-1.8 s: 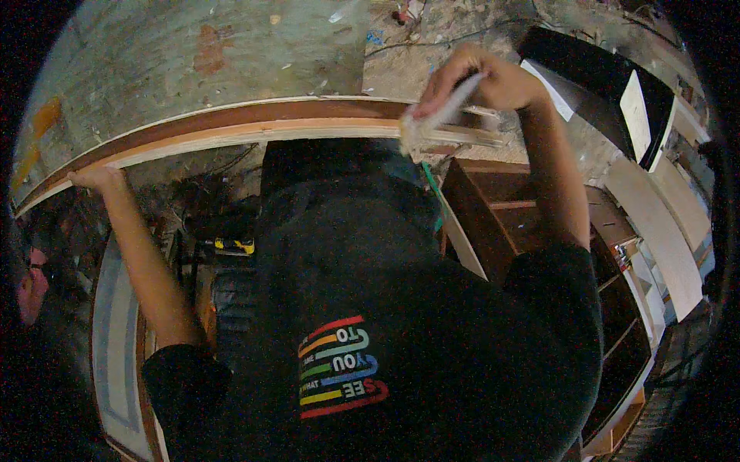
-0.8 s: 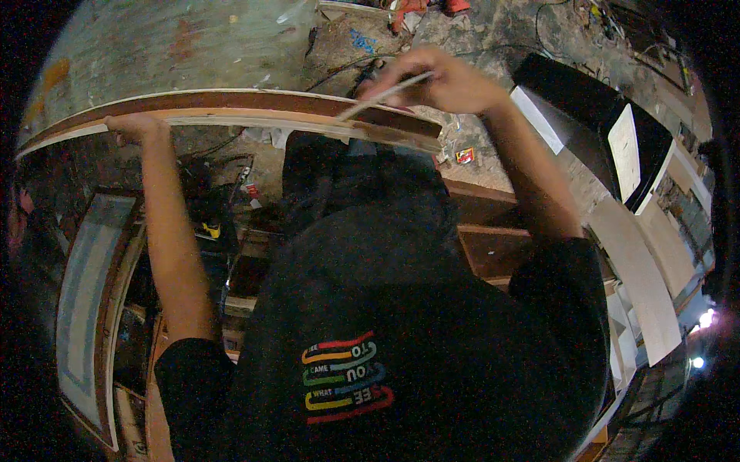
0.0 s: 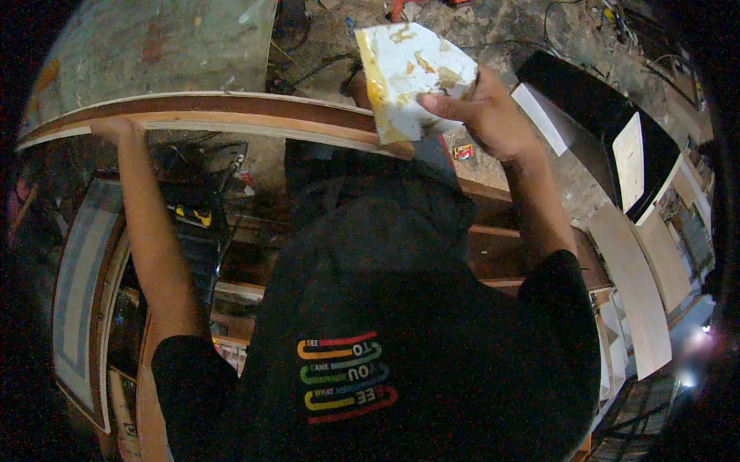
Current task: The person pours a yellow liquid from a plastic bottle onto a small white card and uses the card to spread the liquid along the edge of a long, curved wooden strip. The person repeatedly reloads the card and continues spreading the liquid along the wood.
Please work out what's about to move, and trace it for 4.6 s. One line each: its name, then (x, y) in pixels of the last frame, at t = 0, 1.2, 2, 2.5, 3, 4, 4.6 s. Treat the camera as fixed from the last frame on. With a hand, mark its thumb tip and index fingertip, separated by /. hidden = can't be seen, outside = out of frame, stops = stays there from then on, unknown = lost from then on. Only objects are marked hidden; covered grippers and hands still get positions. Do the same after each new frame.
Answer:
glue-stained white card: (410, 79) (276, 115) (397, 153) (444, 88) (296, 39) (463, 141) (365, 122)
right hand: (423, 106)/(419, 74) (313, 118)/(286, 95) (424, 148)/(404, 148) (445, 110)/(447, 79) (300, 68)/(301, 39) (461, 148)/(445, 130) (394, 142)/(367, 108)

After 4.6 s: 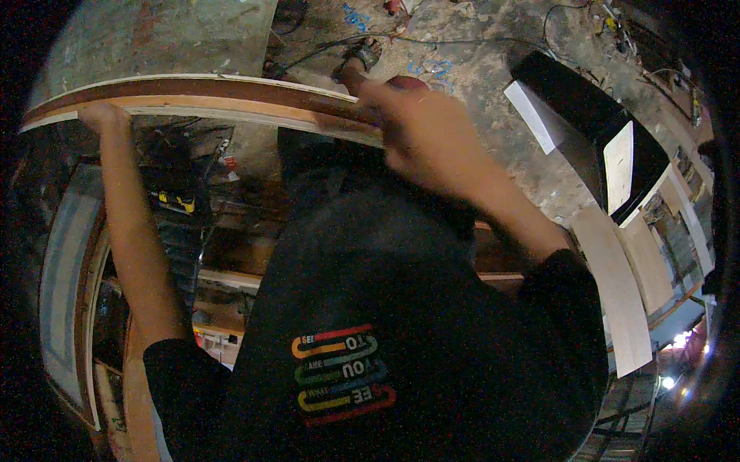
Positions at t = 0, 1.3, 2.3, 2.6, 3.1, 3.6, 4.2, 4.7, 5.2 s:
glue-stained white card: (368, 113) (350, 133) (410, 55) (387, 104) (307, 149) (241, 141) (215, 126) (157, 124) (179, 60)
left hand: (83, 98)/(91, 77) (82, 101)/(90, 81) (84, 91)/(94, 67) (82, 105)/(91, 79) (79, 118)/(91, 99) (77, 120)/(89, 101) (84, 132)/(99, 104) (86, 136)/(103, 108) (88, 137)/(103, 106)
right hand: (396, 135)/(371, 99) (372, 128)/(362, 125) (410, 83)/(412, 51) (380, 125)/(382, 99) (339, 170)/(324, 145) (270, 154)/(260, 134) (229, 141)/(223, 120) (170, 137)/(157, 119) (189, 79)/(187, 57)

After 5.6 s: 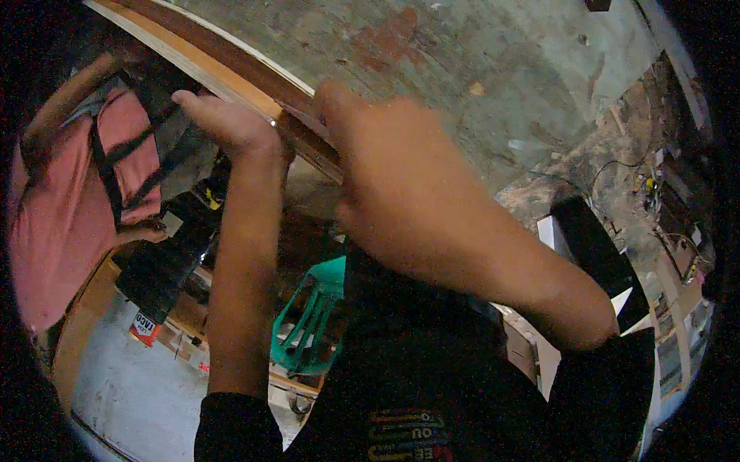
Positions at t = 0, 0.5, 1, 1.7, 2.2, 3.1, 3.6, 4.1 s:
glue-stained white card: (310, 125) (353, 139) (400, 138) (276, 112) (199, 47) (163, 9) (167, 3) outside
left hand: (172, 96)/(206, 56) (171, 98)/(213, 64) (161, 105)/(205, 71) (185, 138)/(215, 100) (188, 155)/(223, 113) (245, 133)/(271, 92) (315, 90)/(337, 77) (309, 59)/(314, 54)
right hand: (356, 179)/(339, 108) (387, 187)/(366, 118) (439, 166)/(424, 93) (323, 136)/(314, 94) (244, 70)/(240, 7) (171, 16)/outside (177, 3)/outside outside

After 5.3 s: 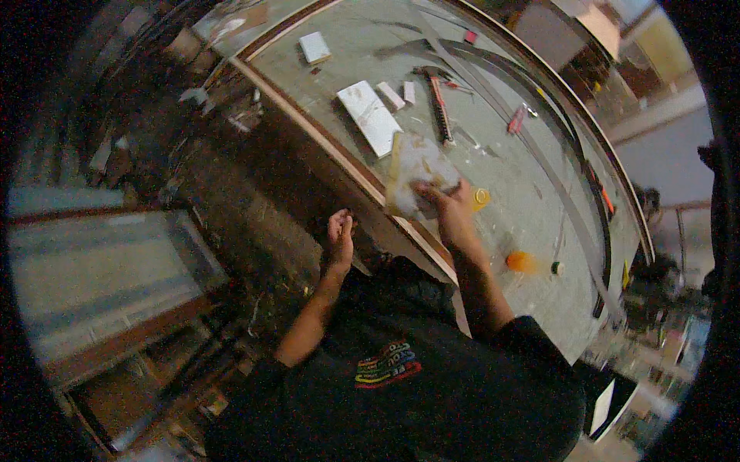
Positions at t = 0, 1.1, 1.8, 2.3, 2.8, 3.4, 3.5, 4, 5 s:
glue-stained white card: (419, 176) (429, 224) (498, 211) (495, 212) (495, 212) (495, 212) (495, 212) (498, 205) (566, 163)
large white rectangular block: (369, 117) (369, 117) (369, 117) (369, 117) (386, 132) (414, 109) (413, 109) (409, 108) (403, 110)
short brown edging strip: (491, 58) (491, 58) (491, 58) (491, 58) (491, 58) (491, 58) (491, 58) (491, 58) (541, 88)
small pale narrow block: (391, 96) (391, 96) (391, 96) (391, 96) (391, 96) (420, 82) stops
small pale short block: (409, 92) (409, 92) (409, 92) (409, 92) (409, 92) (433, 86) stops
left hand: (345, 216)/(344, 211) (352, 145)/(361, 136) (351, 145)/(358, 136) (369, 144)/(378, 137) (386, 172)/(417, 147) (427, 145)/(449, 115) (426, 146)/(449, 115) (422, 145)/(442, 111) (416, 148)/(435, 113)
right hand: (421, 190)/(429, 171) (425, 236)/(446, 236) (468, 236)/(482, 211) (445, 227)/(455, 224) (445, 299)/(453, 296) (397, 322)/(413, 333) (415, 292)/(438, 311) (473, 198)/(497, 197) (595, 145)/(605, 150)

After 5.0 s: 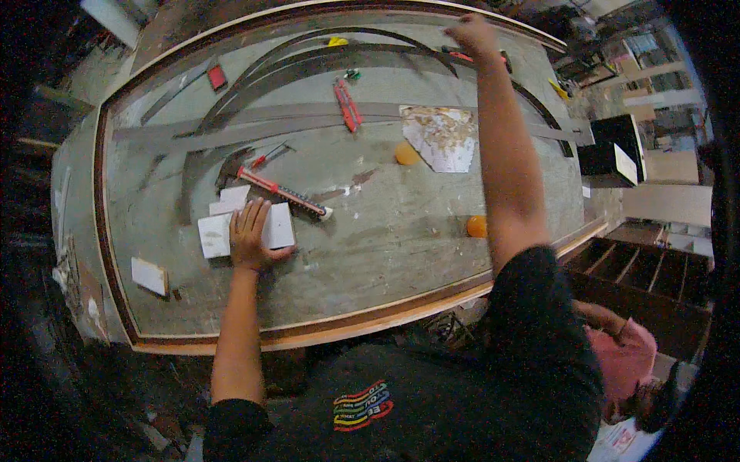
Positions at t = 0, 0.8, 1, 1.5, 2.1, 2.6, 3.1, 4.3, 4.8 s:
short brown edging strip: (324, 31) outside outside (398, 196) (427, 317) (367, 287) (361, 297) (366, 324) (358, 292)
left hand: (291, 246)/(267, 202) (294, 245)/(267, 200) (294, 243)/(267, 198) (259, 267)/(246, 201) (320, 386)/(332, 364) (274, 355)/(279, 320) (282, 332)/(292, 308) (294, 339)/(292, 326) (285, 313)/(283, 299)
right hand: (440, 39)/(452, 29) (525, 25)/(517, 19) (556, 54)/(547, 42) (557, 200)/(554, 172) (557, 306)/(564, 294) (484, 289)/(495, 275) (432, 295)/(431, 289) (427, 300)/(432, 291) (434, 271)/(438, 268)

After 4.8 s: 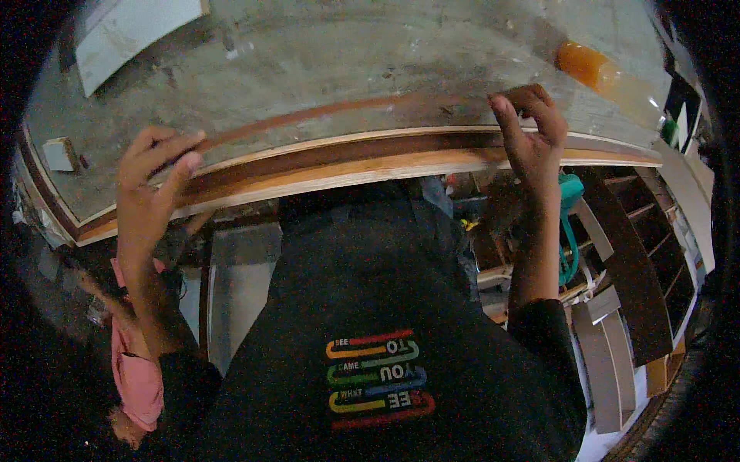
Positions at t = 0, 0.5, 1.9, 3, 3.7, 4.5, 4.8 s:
short brown edging strip: (341, 106) (339, 44) (304, 19) (270, 11) stops
long dark edging strip: hidden hidden hidden hidden hidden (364, 47) (350, 33)
left hand: (196, 157)/(193, 131) (204, 73)/(199, 49) (277, 46)/(264, 14) (269, 21)/outside unknown
right hand: (492, 100)/(499, 97) (504, 74)/(512, 65) unknown

